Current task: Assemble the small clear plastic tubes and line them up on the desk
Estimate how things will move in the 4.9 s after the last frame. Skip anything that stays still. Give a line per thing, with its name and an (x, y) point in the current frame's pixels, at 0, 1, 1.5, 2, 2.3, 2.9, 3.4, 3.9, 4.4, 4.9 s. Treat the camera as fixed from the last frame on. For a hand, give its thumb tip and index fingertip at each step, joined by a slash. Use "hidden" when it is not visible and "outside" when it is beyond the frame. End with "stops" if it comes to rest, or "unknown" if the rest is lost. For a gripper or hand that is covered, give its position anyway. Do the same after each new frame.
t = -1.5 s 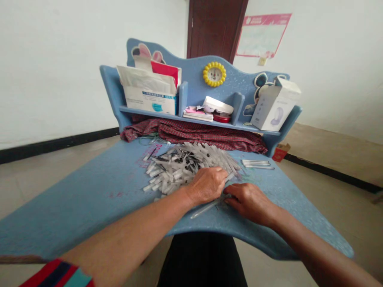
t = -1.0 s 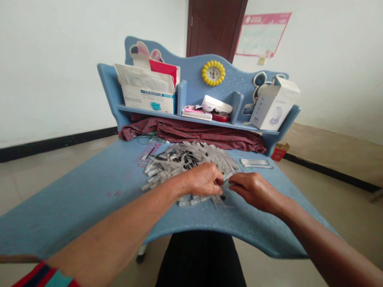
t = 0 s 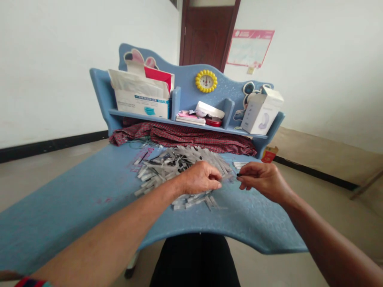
clear plastic pen tube: (224, 179) (227, 186) (228, 188) (228, 189) (229, 189) (229, 186) (228, 183) (228, 183) (228, 182) (225, 176)
small black end plug: (238, 175) (238, 184) (239, 185) (239, 184) (240, 185) hidden hidden hidden hidden hidden
left hand: (219, 188)/(221, 189) (222, 197)/(223, 198) (225, 200)/(225, 201) (225, 199)/(225, 199) (225, 200)/(226, 200) (224, 198)/(224, 197) (225, 193)/(224, 194) (224, 193)/(223, 194) (225, 193)/(222, 192) (218, 184)/(217, 186)
right hand: (236, 180)/(240, 180) (241, 187)/(239, 192) (240, 190)/(239, 186) (240, 188)/(240, 189) (238, 186)/(245, 197) (235, 177)/(242, 189) (236, 175)/(240, 186) (234, 177)/(240, 185) (233, 175)/(242, 187) (227, 171)/(237, 185)

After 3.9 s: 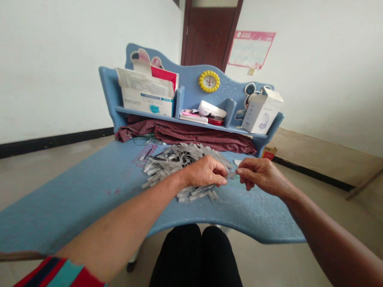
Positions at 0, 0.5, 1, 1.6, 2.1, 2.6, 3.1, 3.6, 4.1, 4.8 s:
clear plastic pen tube: (230, 176) (230, 176) (227, 170) (216, 156) (215, 156) (213, 154) (216, 155) (219, 163) (228, 170) (234, 176)
small black end plug: hidden hidden hidden (221, 144) (222, 144) (211, 133) (208, 133) (212, 140) (230, 153) (239, 166)
clear plastic pen cap: (216, 195) (216, 195) (216, 195) (216, 195) (220, 194) (226, 184) (227, 183) (226, 186) (226, 188) hidden
left hand: (227, 186)/(226, 187) (227, 185)/(224, 185) (221, 178)/(220, 180) (220, 160)/(217, 162) (221, 160)/(217, 162) (219, 151)/(216, 154) (221, 151)/(218, 152) (224, 160)/(221, 160) (233, 173)/(229, 176) (234, 185)/(229, 189)
right hand: (236, 170)/(241, 179) (235, 169)/(243, 180) (229, 166)/(238, 179) (219, 194)/(218, 197) (225, 198)/(219, 198) (227, 183)/(228, 182) (228, 185)/(233, 182) (224, 186)/(223, 184) (219, 194)/(222, 197) (223, 193)/(222, 195)

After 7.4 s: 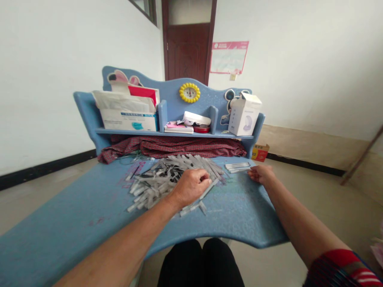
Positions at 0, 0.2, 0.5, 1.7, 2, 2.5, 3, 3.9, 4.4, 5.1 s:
clear plastic pen tube: (209, 189) (209, 189) (209, 189) (211, 189) (210, 189) (214, 188) (218, 175) (220, 187) (216, 185) (203, 174)
thin pen refill: hidden hidden hidden hidden hidden (209, 192) (211, 173) (183, 156) (186, 153) hidden
left hand: (208, 182)/(209, 185) (208, 181)/(207, 184) (207, 181)/(206, 185) (207, 186)/(206, 191) (207, 186)/(206, 190) (211, 184)/(209, 195) (211, 192)/(216, 185) (194, 161)/(190, 163) (198, 164)/(194, 165) (210, 171)/(209, 170)

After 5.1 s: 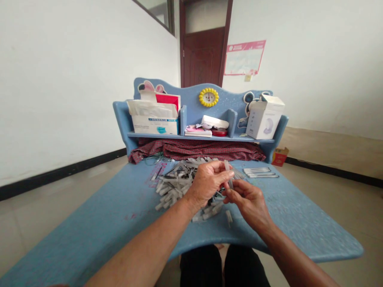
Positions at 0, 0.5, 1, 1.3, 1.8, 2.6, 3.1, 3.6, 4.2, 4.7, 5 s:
clear plastic pen tube: (229, 177) (219, 168) (219, 176) (219, 178) (218, 179) (231, 186) (232, 186) stops
small black end plug: hidden hidden hidden hidden (231, 180) (243, 172) (241, 177) (239, 181) hidden hidden hidden
left hand: (236, 174)/(234, 172) (226, 162)/(225, 166) (228, 165)/(227, 172) (228, 169)/(226, 177) (228, 169)/(224, 178) (239, 190)/(231, 196) (238, 192)/(233, 198) (236, 193)/(230, 201) stops
right hand: (226, 190)/(225, 190) (227, 186)/(225, 190) (225, 188)/(222, 187) (225, 186)/(222, 188) (232, 181)/(232, 181) (245, 175)/(244, 172) (243, 180)/(243, 179) (241, 183)/(237, 182) (239, 180)/(240, 188) stops

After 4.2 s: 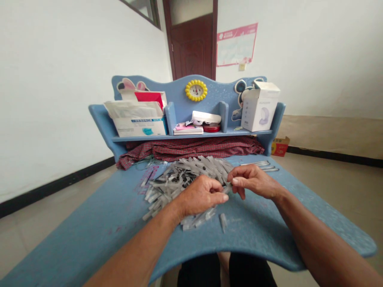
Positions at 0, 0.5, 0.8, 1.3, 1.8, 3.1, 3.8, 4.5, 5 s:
clear plastic pen tube: (224, 191) (225, 192) (225, 192) (226, 192) (226, 193) (207, 175) (207, 172) (218, 184) (226, 188)
small black end plug: hidden hidden hidden hidden hidden (200, 149) (194, 147) (215, 161) (229, 172)
clear plastic pen cap: (223, 222) (223, 222) (223, 222) (223, 222) (223, 222) (218, 203) (220, 197) (220, 202) (223, 210)
left hand: (228, 200)/(220, 206) (228, 200)/(221, 206) (229, 201)/(221, 207) (229, 200)/(221, 206) (228, 202)/(222, 205) (211, 163)/(210, 171) (208, 160)/(206, 166) (223, 177)/(220, 182) (231, 189)/(227, 196)
right hand: (231, 183)/(233, 191) (230, 183)/(236, 193) (230, 183)/(236, 192) (230, 182)/(238, 194) (228, 185)/(238, 194) (222, 210)/(222, 205) (218, 205)/(222, 202) (220, 211)/(224, 210) (224, 210)/(228, 206)

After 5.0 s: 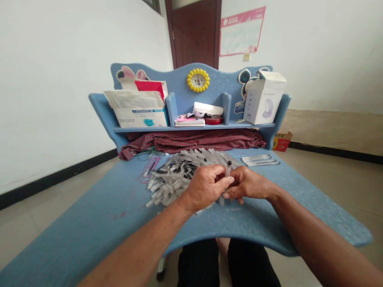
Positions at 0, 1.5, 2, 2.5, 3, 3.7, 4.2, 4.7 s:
clear plastic pen tube: (226, 179) (230, 178) (233, 172) hidden (256, 175) (250, 173) stops
clear plastic pen cap: (222, 199) (226, 205) (225, 204) (249, 166) (254, 168) hidden hidden hidden
clear plastic pen tube: hidden hidden hidden hidden (218, 190) (218, 190) (225, 183) (223, 181)
left hand: (230, 179)/(227, 186) (234, 185)/(224, 194) (234, 182)/(229, 189) (227, 179)/(226, 184) (222, 177)/(221, 182) (219, 176)/(219, 182) (221, 190)/(220, 191) (212, 187)/(216, 187)
right hand: (223, 199)/(227, 196) (228, 180)/(235, 182) (225, 173)/(233, 174) (265, 143)/(269, 146) (272, 158)/(271, 161) (262, 162)/(266, 157) (235, 180)/(235, 183) (230, 175)/(230, 178)

